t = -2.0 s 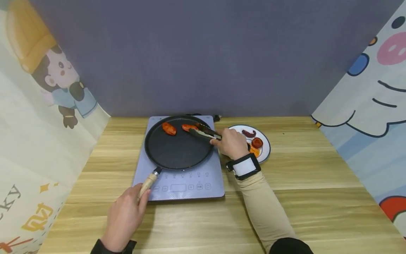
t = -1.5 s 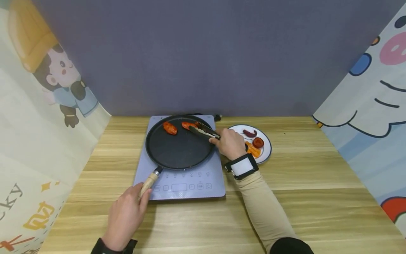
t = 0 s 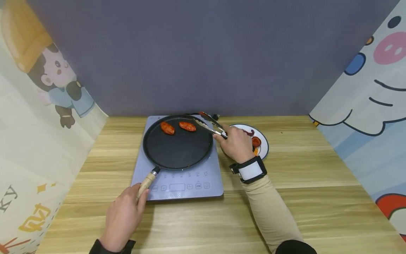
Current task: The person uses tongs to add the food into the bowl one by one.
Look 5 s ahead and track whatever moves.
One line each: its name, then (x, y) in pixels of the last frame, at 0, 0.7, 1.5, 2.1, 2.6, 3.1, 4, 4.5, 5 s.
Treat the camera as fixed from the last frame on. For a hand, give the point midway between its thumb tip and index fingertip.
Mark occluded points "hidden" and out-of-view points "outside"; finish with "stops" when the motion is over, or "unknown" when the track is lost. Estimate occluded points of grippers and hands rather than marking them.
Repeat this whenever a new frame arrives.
metal kitchen tongs: (214, 127) (224, 127) (237, 127) (243, 129) (249, 132) (251, 134) (253, 136) (253, 137) (249, 137)
purple octopus tentacle: (250, 133) (250, 133) (250, 133) (250, 133) (250, 133) (250, 133) (250, 133) (247, 132) (241, 132)
right hand: (219, 130) (229, 129) (243, 131) (248, 132) (254, 135) (257, 137) (260, 141) (261, 142) (255, 142)

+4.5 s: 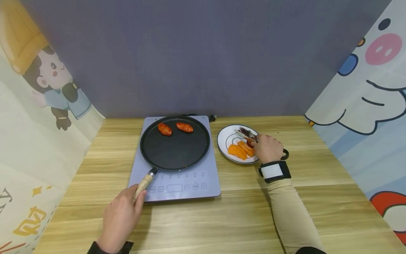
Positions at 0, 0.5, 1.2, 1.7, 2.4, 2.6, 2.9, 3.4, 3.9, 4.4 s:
metal kitchen tongs: (249, 137) (246, 137) (244, 138) (243, 138) (242, 139) (242, 139) (242, 139) (241, 137) (237, 130) (228, 130)
purple octopus tentacle: (244, 132) (238, 132) (236, 136) (233, 135) (232, 133) (230, 133) (229, 132) (229, 130) (224, 117) (214, 117)
right hand: (258, 142) (252, 142) (250, 145) (250, 146) (248, 147) (247, 147) (247, 146) (246, 143) (244, 135) (235, 135)

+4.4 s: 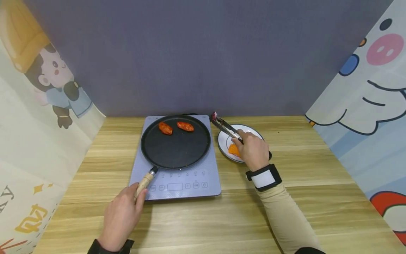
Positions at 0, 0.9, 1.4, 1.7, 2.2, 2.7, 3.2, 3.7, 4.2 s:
metal kitchen tongs: (228, 129) (212, 133) (203, 135) (197, 135) (188, 131) (182, 131) (178, 138) (178, 143) (177, 143)
purple octopus tentacle: (215, 116) (193, 119) (185, 122) (179, 122) (170, 117) (163, 120) (161, 130) (161, 136) (160, 137)
right hand: (236, 135) (219, 137) (211, 139) (205, 139) (198, 136) (190, 135) (187, 143) (184, 147) (184, 149)

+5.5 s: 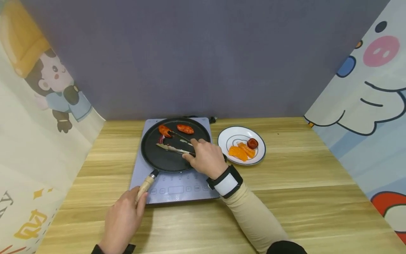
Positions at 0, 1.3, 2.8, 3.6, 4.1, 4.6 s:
metal kitchen tongs: (181, 146) (201, 147) (251, 139) (259, 143) stops
right hand: (188, 150) (208, 151) (259, 144) (269, 151) stops

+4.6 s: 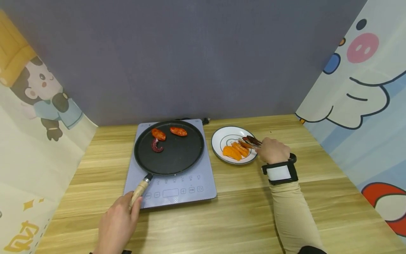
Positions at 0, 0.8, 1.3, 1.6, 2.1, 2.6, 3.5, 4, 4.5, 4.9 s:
metal kitchen tongs: (254, 144) (246, 141) (245, 140) (245, 140) (244, 139) (240, 132) (223, 132) (211, 140) (203, 144) (200, 145)
round red-brown food piece: (246, 140) (238, 134) (236, 135) (236, 135) (235, 133) (230, 124) (209, 123) (197, 132) (187, 137) (185, 140)
right hand: (262, 151) (253, 144) (253, 146) (252, 146) (250, 144) (247, 137) (230, 136) (218, 142) (210, 146) (206, 148)

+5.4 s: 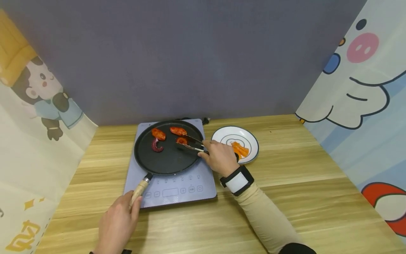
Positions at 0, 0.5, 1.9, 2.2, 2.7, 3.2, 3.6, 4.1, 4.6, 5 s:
metal kitchen tongs: (197, 145) (196, 146) (196, 144) (197, 144) (201, 143) (203, 144) (205, 145) (213, 143) (220, 143) (232, 141)
right hand: (202, 149) (202, 150) (202, 147) (203, 146) (207, 145) (210, 146) (213, 149) (220, 146) (227, 147) (239, 145)

